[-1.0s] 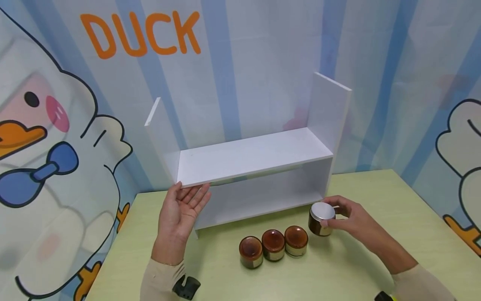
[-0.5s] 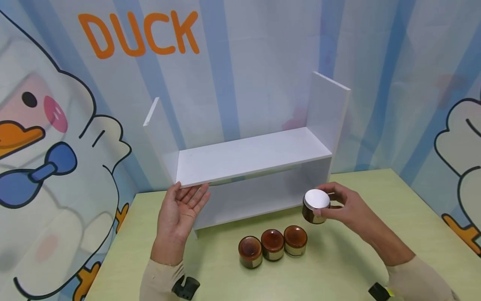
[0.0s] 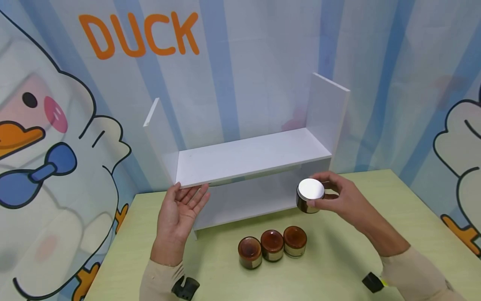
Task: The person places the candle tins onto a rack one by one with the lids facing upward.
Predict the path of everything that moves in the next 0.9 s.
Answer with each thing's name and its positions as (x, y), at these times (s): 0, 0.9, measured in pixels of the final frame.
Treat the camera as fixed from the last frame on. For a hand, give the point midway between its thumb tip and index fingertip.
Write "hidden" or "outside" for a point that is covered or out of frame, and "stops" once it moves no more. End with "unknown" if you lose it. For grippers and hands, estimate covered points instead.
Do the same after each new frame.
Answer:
amber candle jar with silver lid: (310, 196) (306, 173)
right hand: (303, 188) (300, 166)

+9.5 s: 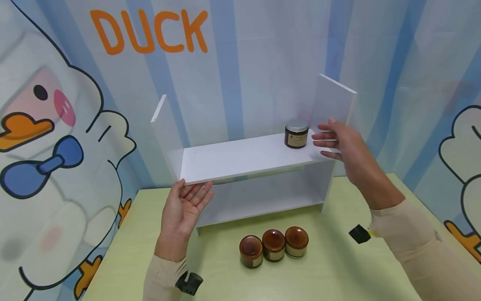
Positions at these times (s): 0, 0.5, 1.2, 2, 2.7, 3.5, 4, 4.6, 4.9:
right hand: (314, 125) (318, 137) (318, 162) (318, 174) (316, 181) (311, 191) (306, 197) (300, 206) (296, 214)

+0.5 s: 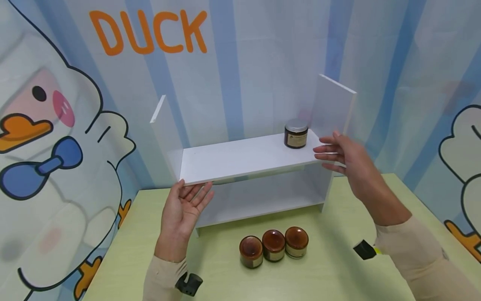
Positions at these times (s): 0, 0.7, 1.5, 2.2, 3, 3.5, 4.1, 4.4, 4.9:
right hand: (317, 137) (318, 162) (318, 175) (316, 182) (311, 191) (306, 197) (300, 206) (296, 214) (293, 223)

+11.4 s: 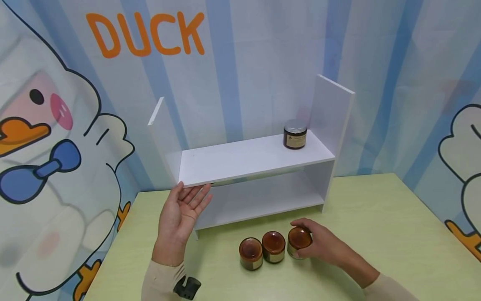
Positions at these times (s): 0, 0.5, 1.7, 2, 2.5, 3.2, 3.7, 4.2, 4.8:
right hand: (287, 231) (290, 228) (298, 225) stops

